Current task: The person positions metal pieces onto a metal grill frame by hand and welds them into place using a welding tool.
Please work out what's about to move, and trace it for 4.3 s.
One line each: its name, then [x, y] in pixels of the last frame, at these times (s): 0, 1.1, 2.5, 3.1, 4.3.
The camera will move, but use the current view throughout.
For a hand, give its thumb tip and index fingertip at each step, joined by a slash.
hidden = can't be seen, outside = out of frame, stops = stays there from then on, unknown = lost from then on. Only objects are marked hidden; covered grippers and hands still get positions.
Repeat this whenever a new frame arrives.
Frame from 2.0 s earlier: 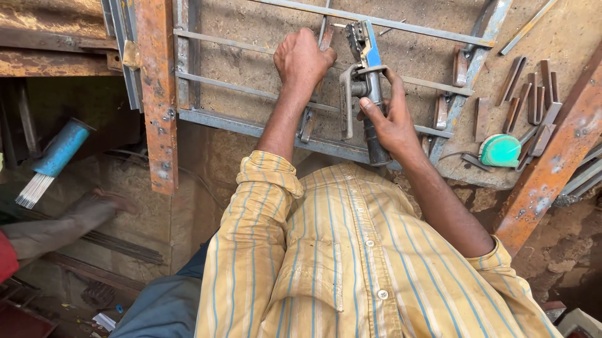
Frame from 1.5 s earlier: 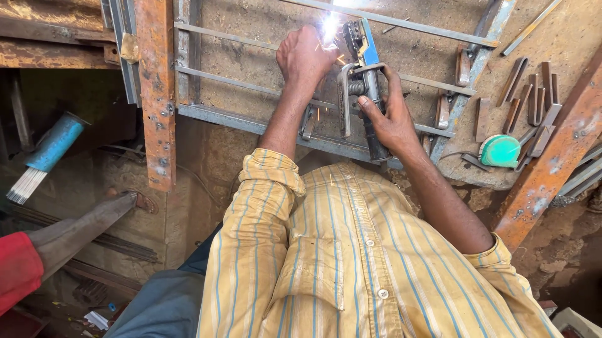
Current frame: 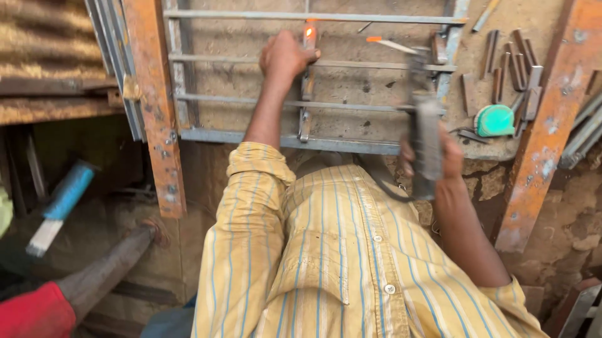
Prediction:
blue and black welding electrode holder: [423, 127] outside [591, 15] stops
U-shaped metal piece: [309, 39] [326, 34] stops
U-shaped metal piece: [534, 79] hidden [562, 90] [588, 152] outside
left hand: [317, 55]/[293, 46] [249, 127]/[234, 147] outside [583, 60]/outside outside
right hand: [447, 135]/[406, 115] [563, 21]/outside [565, 118]/[588, 110] [591, 152]/[597, 149] outside

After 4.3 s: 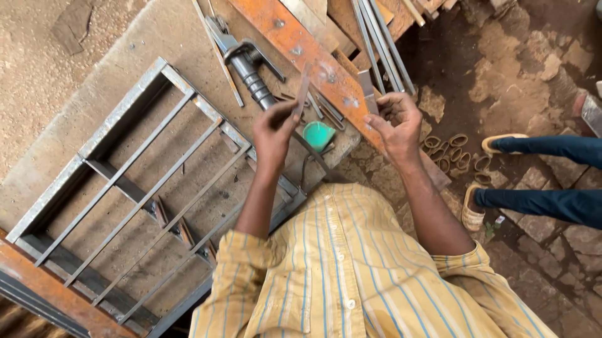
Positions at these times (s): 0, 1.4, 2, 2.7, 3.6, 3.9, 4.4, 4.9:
U-shaped metal piece: [368, 92] [297, 76] stops
U-shaped metal piece: [303, 91] [238, 152] [241, 196] [245, 192] [262, 160] [258, 165] [250, 176] [248, 181]
U-shaped metal piece: hidden [286, 113] [286, 113] [286, 108] [265, 157] [258, 170] [249, 178] [248, 183]
left hand: [299, 118]/[295, 105] [254, 162]/[244, 151] [253, 208]/[244, 193] [257, 205]/[247, 191] [275, 174]/[263, 161] [270, 180]/[262, 166] [261, 188]/[254, 170] [259, 190]/[250, 171]
right hand: [365, 117]/[379, 102] [339, 111]/[334, 91] [337, 135]/[343, 122] [300, 111]/[299, 97] [294, 164]/[295, 154] [284, 177]/[282, 161] [275, 187]/[270, 170] [272, 195]/[261, 168]

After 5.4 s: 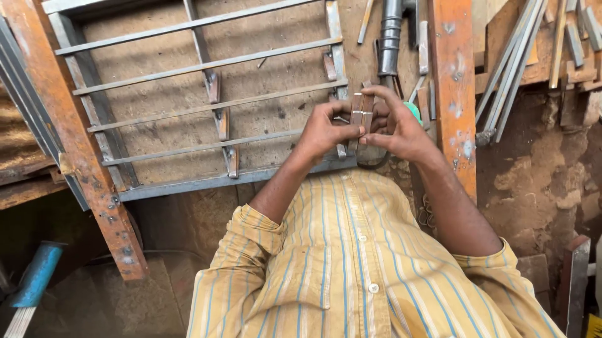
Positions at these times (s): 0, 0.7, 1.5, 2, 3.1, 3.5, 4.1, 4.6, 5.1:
blue and black welding electrode holder: [392, 28] [392, 28] [392, 28] [392, 28] [384, 4] outside [373, 24] [350, 47] [350, 48]
U-shaped metal piece: [357, 115] [269, 89] outside [315, 7] [316, 4] [313, 5] [311, 4] [317, 8] [316, 10]
U-shaped metal piece: [367, 113] [323, 90] [361, 58] [371, 26] [357, 22] stops
left hand: [361, 128]/[361, 109] [303, 100]/[296, 104] [310, 22]/[311, 24] [318, 25]/[318, 28] [322, 24]/[320, 24] [324, 22]/[322, 23] [325, 21]/[324, 24] [329, 23]/[326, 26] [331, 17]/[328, 25]
right hand: [363, 138]/[365, 88] [329, 108]/[343, 66] [363, 46]/[393, 9] [375, 33]/[399, 3] [375, 38]/outside [375, 21]/outside [360, 43]/outside [351, 62]/[360, 24] [346, 59]/[365, 27]

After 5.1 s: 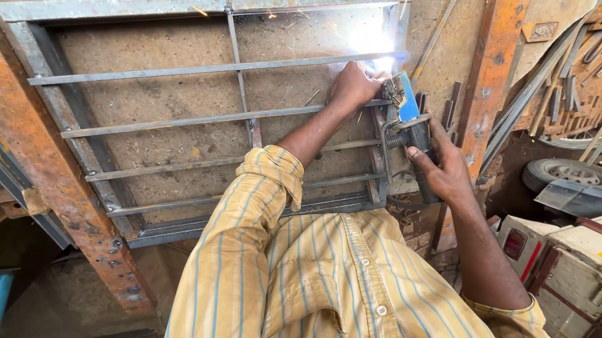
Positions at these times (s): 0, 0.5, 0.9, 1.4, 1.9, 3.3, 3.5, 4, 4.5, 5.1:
blue and black welding electrode holder: [414, 134] [414, 135] [415, 130] [436, 145] [477, 191] [450, 175] [449, 176] [445, 177] [442, 170] [327, 129]
U-shaped metal piece: [378, 75] [378, 74] [378, 73] [378, 71] [373, 54] [384, 42] stops
U-shaped metal piece: hidden hidden hidden hidden hidden hidden hidden hidden [247, 96] [242, 83]
left hand: [386, 77]/[375, 78] [384, 77]/[374, 79] [381, 73]/[373, 68] [382, 74]/[365, 75] [378, 65]/[358, 65] [240, 76]/[218, 63] [239, 77]/[222, 64] [247, 62]/[227, 61] [252, 69]/[231, 64] [246, 78]/[221, 73]
right hand: [411, 150]/[433, 115] [407, 152]/[432, 115] [409, 149]/[434, 113] [435, 164]/[445, 124] [496, 203]/[462, 178] [471, 186]/[433, 165] [470, 187]/[434, 166] [463, 185]/[429, 165] [450, 179]/[433, 174] [328, 139]/[335, 92]

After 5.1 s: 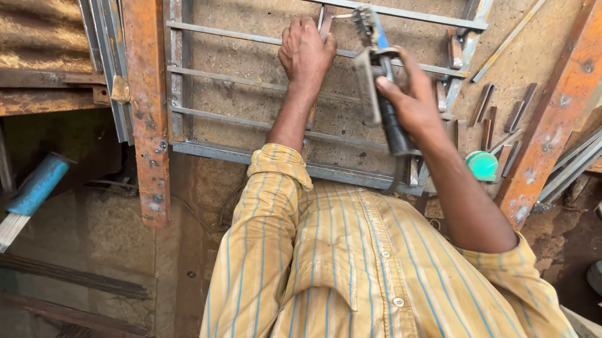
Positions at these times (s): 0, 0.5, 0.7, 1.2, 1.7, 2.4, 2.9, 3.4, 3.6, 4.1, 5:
blue and black welding electrode holder: [384, 77] [360, 66] [360, 66] [364, 69] [361, 68] [486, 126] outside outside outside [559, 74] [559, 74]
U-shaped metal piece: [483, 103] [483, 103] [483, 103] [483, 103] [483, 103] [483, 103] [483, 103] [483, 103] [483, 103] [483, 96] [484, 83]
U-shaped metal piece: [325, 25] [326, 32] [325, 26] [326, 28] [327, 29] [355, 20] [383, 25] stops
left hand: [327, 38]/[309, 29] [330, 38]/[313, 28] [331, 38]/[314, 31] [337, 42]/[313, 23] [329, 30]/[315, 26] [345, 35]/[321, 35] [357, 44]/[345, 20] [346, 65]/[341, 35] [349, 65]/[346, 31] [421, 71]/[410, 64] [504, 136]/[497, 133]
right hand: [383, 83]/[400, 46] [359, 74]/[382, 38] [358, 75]/[381, 38] [357, 75]/[377, 36] [353, 77]/[374, 39] [497, 125]/[466, 115] outside outside [564, 44]/outside [576, 74]/[568, 73] [517, 183]/[536, 176]

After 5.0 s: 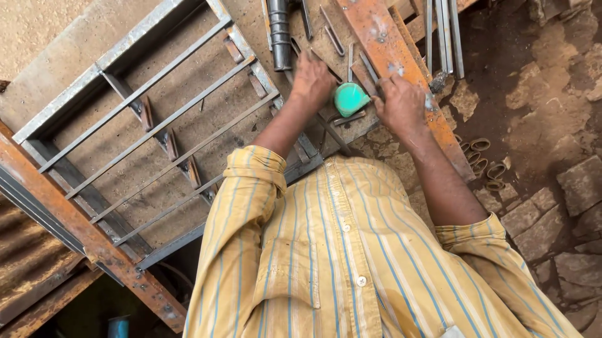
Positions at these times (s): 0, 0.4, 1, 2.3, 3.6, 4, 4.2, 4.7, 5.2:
U-shaped metal piece: [301, 52] [329, 56] [237, 77] [279, 93] [299, 111] [297, 112] [296, 109] [258, 89] [195, 45]
U-shaped metal piece: hidden hidden [324, 71] [348, 67] [309, 107] [307, 116] [307, 113] [293, 85] [289, 68]
left hand: [324, 83]/[321, 84] [332, 74]/[330, 67] [228, 87]/[228, 66] [262, 111]/[256, 88] [278, 131]/[273, 109] [276, 129]/[271, 108] [275, 127]/[271, 107] [244, 88]/[244, 93] [170, 43]/[141, 24]
right hand: [374, 102]/[381, 86] [374, 94]/[375, 80] [327, 86]/[331, 68] [334, 49]/[332, 51] [277, 118]/[279, 98] [270, 119]/[264, 95] [270, 116]/[264, 94] [260, 90]/[260, 56] [254, 58]/[254, 26]

